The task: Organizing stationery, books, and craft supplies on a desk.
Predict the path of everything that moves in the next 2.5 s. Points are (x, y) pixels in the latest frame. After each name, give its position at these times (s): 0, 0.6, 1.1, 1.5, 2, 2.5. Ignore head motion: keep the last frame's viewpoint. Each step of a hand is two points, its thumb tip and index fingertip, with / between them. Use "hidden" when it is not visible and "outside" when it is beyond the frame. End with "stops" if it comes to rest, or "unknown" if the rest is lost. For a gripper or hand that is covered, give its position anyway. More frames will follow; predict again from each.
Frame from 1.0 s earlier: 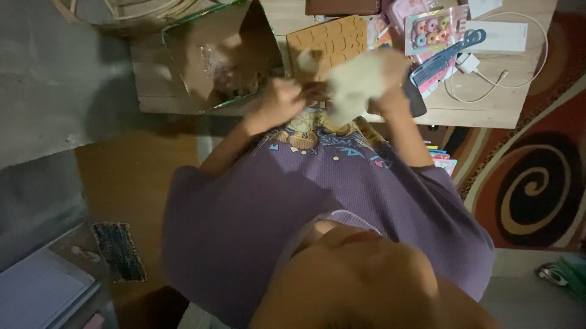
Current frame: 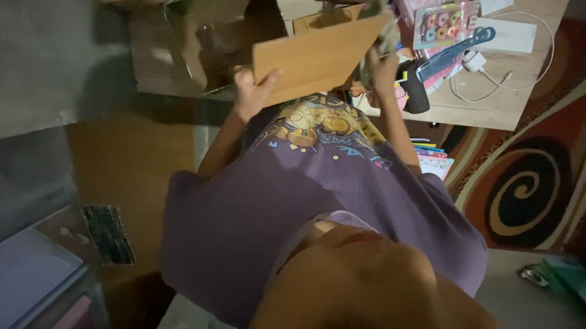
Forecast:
wooden alphabet puzzle board: (318, 59) (341, 96) (251, 39) (252, 20) (251, 16) (244, 15)
pale green cloth: (381, 38) (347, 37) stops
left hand: (280, 70)/(276, 69) (286, 112)/(295, 97) (198, 45)/(168, 18) unknown
right hand: (372, 46)/(376, 38) (366, 56)/(348, 78) outside outside (293, 10)/outside (281, 5)/outside

